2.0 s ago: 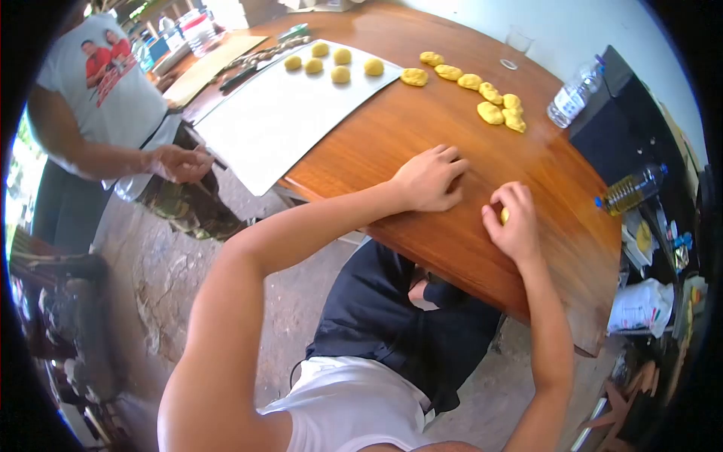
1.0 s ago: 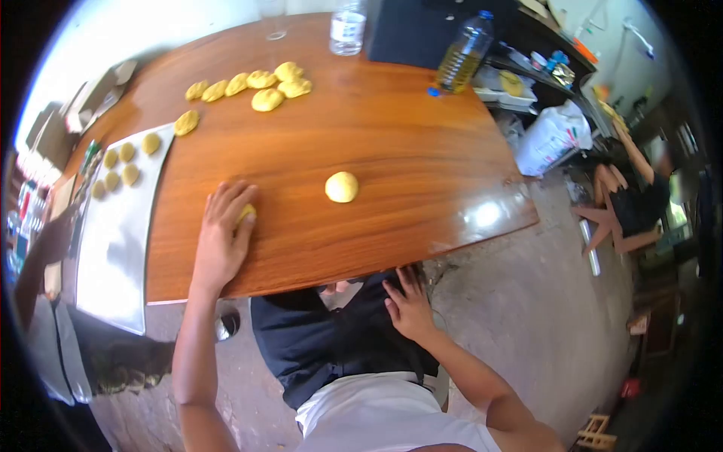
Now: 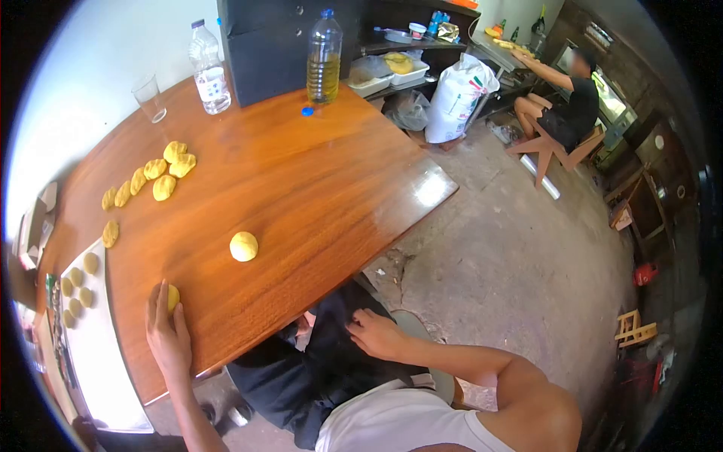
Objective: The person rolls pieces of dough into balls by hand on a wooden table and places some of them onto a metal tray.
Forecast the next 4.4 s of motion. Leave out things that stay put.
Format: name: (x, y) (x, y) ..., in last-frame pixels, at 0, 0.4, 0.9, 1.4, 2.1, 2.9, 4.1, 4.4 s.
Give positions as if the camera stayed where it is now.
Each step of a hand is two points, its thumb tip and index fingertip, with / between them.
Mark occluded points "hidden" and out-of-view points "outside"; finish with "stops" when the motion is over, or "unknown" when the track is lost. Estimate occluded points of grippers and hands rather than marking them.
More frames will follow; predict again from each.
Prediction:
yellow dough ball: (244, 246) (244, 246) (224, 244) (221, 227) (262, 231) hidden (210, 227) hidden
yellow dough ball: (172, 297) (173, 285) (172, 289) (182, 293) (174, 303) (190, 263) hidden hidden
left hand: (173, 307)/(162, 284) (178, 278)/(176, 257) (178, 282)/(178, 270) (188, 280)/(188, 259) (177, 297)/(172, 275) (197, 254)/(194, 232) (186, 248)/(196, 224) (185, 247)/(193, 224)
right hand: (353, 340)/(351, 330) (267, 256)/(259, 242) (219, 255)/(209, 251) (223, 252)/(213, 241) (255, 246)/(244, 224) (210, 238)/(201, 225) (206, 240)/(202, 229) (212, 234)/(212, 233)

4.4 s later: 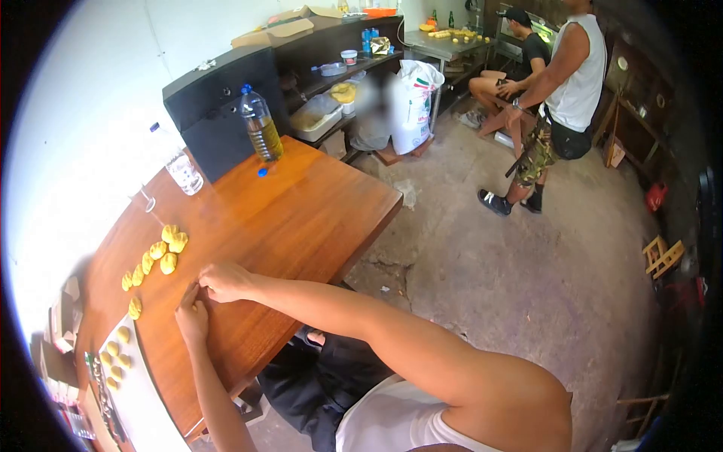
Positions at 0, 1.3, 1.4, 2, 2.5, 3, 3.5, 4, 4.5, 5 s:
yellow dough ball: hidden hidden hidden (259, 275) (238, 296) (238, 299) (239, 298) (240, 298) (236, 295) hidden
yellow dough ball: hidden (193, 310) (194, 310) (206, 350) (213, 343) (217, 349) hidden hidden hidden hidden
left hand: (193, 304)/(196, 285) (197, 304)/(199, 286) (199, 302)/(200, 286) (208, 348)/(205, 329) (212, 336)/(204, 322) (217, 345)/(206, 327) (225, 341)/(213, 327) (216, 347)/(207, 343) (215, 331)/(208, 327) (212, 323)/(207, 323)
right hand: (211, 289)/(211, 289) (207, 281)/(206, 284) (205, 282)/(204, 283) (249, 282)/(245, 275) (245, 306)/(236, 300) (247, 306)/(232, 301) (247, 313)/(229, 307) (249, 312)/(241, 307) (243, 306)/(236, 300) (230, 307)/(228, 300)

